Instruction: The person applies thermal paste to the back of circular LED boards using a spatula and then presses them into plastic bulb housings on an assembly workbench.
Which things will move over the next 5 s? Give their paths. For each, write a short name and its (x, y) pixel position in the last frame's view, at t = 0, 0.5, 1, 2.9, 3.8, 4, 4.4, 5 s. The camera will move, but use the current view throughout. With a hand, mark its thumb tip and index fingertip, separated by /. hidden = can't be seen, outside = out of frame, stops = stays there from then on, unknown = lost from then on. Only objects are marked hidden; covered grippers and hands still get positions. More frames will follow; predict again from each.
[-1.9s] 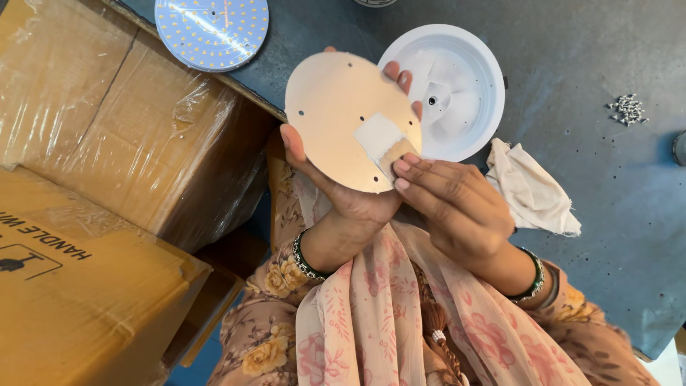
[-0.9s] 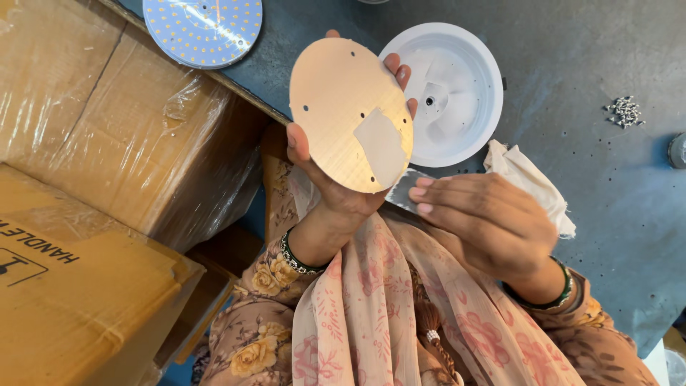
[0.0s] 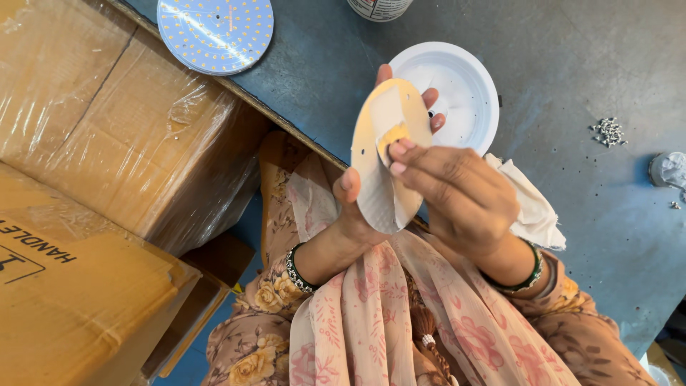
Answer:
round LED board: (390, 155) (344, 96) outside (418, 26) (406, 83) (437, 125) (463, 150) (462, 149)
flat metal spatula: (394, 145) outside hidden outside (511, 138) (601, 104) (532, 111) (486, 186)
left hand: (348, 177)/(388, 77) (278, 81)/(324, 28) outside outside (300, 68)/outside (368, 159)/(448, 26) (424, 213)/(448, 43) (414, 202)/(455, 38)
right hand: (411, 165)/(402, 156) outside outside outside (577, 154)/(572, 170) (612, 100)/(635, 84) (548, 135)/(566, 115) (541, 212)/(539, 219)

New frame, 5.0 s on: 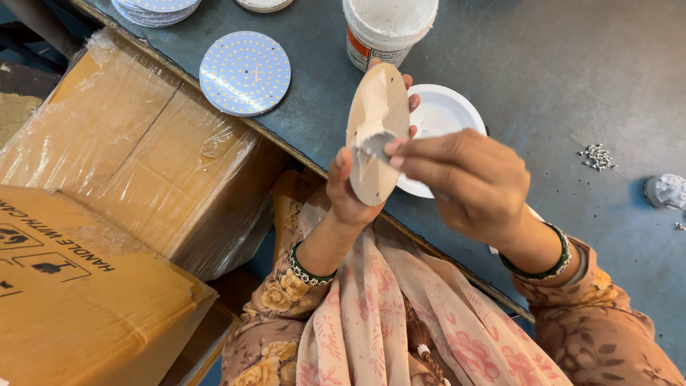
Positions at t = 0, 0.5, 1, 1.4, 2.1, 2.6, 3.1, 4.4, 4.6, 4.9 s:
round LED board: (378, 133) (385, 137) (378, 136) (374, 136) (365, 128) (382, 135) (380, 131) (380, 140) (387, 146) (389, 147)
flat metal spatula: (381, 146) (425, 115) (376, 126) (377, 142) (362, 162) (387, 170) (413, 180) (462, 103) (449, 102) (439, 110)
left hand: (338, 154)/(378, 73) (355, 167)/(376, 76) (342, 158)/(382, 82) (328, 152)/(379, 84) (311, 124)/(369, 86) (320, 116)/(400, 98) (316, 113)/(399, 92) (332, 168)/(376, 101) (348, 183)/(400, 127) (365, 194)/(375, 93)
right hand: (421, 164)/(405, 159) (426, 115)/(432, 97) (392, 148)/(393, 131) (395, 160)/(390, 147) (396, 179)/(379, 171) (414, 191)/(403, 182) (445, 197)/(432, 189) (461, 106)/(466, 92) (449, 98)/(452, 86) (438, 106)/(441, 98)

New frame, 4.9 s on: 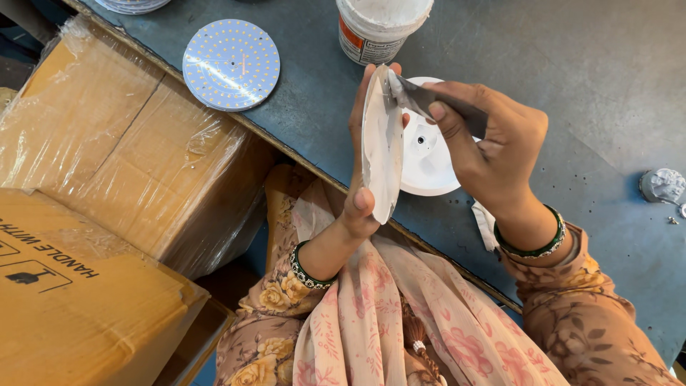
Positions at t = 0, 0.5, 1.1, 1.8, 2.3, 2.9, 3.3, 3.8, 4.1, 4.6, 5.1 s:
round LED board: (383, 144) (369, 130) (368, 129) (353, 124) (356, 127) (358, 122) (346, 112) (363, 119) (381, 107) (451, 122) (431, 142)
flat metal spatula: (434, 104) (427, 139) (398, 112) (411, 163) (403, 132) (394, 131) (396, 185) (417, 137) (431, 168) (599, 129) (603, 97)
left hand: (358, 194)/(367, 86) (330, 159)/(362, 70) (299, 113)/(379, 87) (285, 109)/(363, 68) (290, 114)/(357, 72) (294, 109)/(355, 63) (285, 101)/(338, 53) (299, 112)/(360, 60) (323, 92)/(383, 56) (465, 168)/(473, 90) (428, 159)/(416, 97)
right hand: (434, 99)/(437, 91) (434, 132)/(435, 118) (414, 124)/(417, 117) (448, 159)/(433, 164) (423, 144)/(421, 139) (420, 140)/(414, 134) (433, 186)/(419, 184) (444, 144)/(438, 138) (458, 172)/(450, 167) (604, 132)/(610, 118) (629, 104)/(615, 104)

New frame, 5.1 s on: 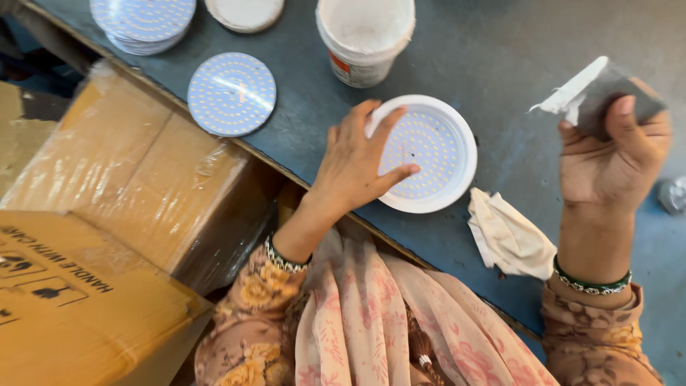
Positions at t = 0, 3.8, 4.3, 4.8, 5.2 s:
flat metal spatula: (598, 99) (524, 119) (513, 115) (600, 192) (587, 199)
white round bulb housing: hidden hidden hidden (483, 37) (456, 153)
white round bulb housing: hidden hidden hidden (477, 66) (449, 164)
right hand: (628, 104)/(613, 105) (537, 109)/(534, 108) (529, 116)/(520, 112) (619, 202)/(613, 202) (603, 209)/(596, 208)

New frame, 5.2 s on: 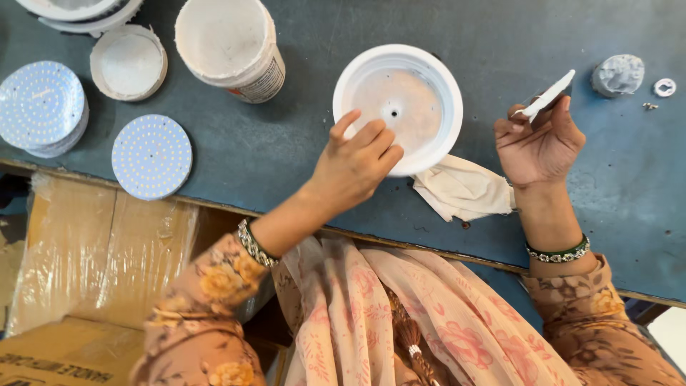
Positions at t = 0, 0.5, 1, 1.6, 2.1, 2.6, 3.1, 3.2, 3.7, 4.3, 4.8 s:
flat metal spatula: (547, 99) (536, 111) (530, 118) (552, 102) (554, 91) (549, 97) (587, 105) (603, 105) (553, 104) (327, 126) (338, 149)
white round bulb housing: (398, 108) (399, 87) (399, 87) (399, 87) (399, 87) (399, 87) (457, 60) (454, 54) (341, 122) (332, 134) (332, 136)
white round bulb housing: (396, 122) (451, 74) stops
left hand: (390, 166)/(398, 150) (322, 81)/(354, 48) (408, 165)/(385, 72) (332, 134)/(305, 106) (248, 167)/(201, 163) (350, 129)/(324, 100) (404, 49)/(392, 28) (407, 37)/(393, 34) (301, 121)/(292, 117) (309, 118)/(311, 104) (304, 125)/(306, 115)
right hand: (567, 102)/(558, 104) (554, 114)/(546, 113) (548, 121)/(543, 116) (566, 113)/(559, 115) (567, 84)/(560, 88) (568, 100)/(552, 102) (592, 111)/(591, 108) (605, 114)/(606, 112) (565, 103)/(561, 98) (346, 129)/(333, 130) (355, 159)/(343, 156)

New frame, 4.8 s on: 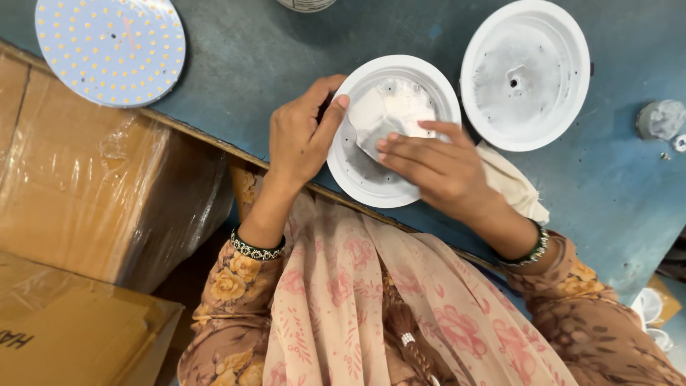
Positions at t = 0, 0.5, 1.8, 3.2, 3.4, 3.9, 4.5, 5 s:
flat metal spatula: (379, 139) (402, 131) (370, 101) (414, 135) (398, 161) (406, 124) (402, 162) (424, 126)
white round bulb housing: (392, 131) (390, 133) (385, 130) (384, 134) (382, 135) (385, 144) (380, 135) (395, 129)
left hand: (344, 95)/(347, 79) (344, 117)/(337, 81) (329, 107)/(333, 80) (328, 110)/(334, 84) (326, 110)/(333, 84) (330, 112)/(335, 85) (317, 107)/(321, 85) (344, 105)/(322, 89)
right hand: (395, 157)/(385, 150) (407, 138)/(403, 130) (386, 121)/(374, 103) (422, 149)/(411, 146) (396, 181)/(395, 176) (422, 130)/(407, 129) (428, 177)/(422, 170) (444, 134)/(436, 127)

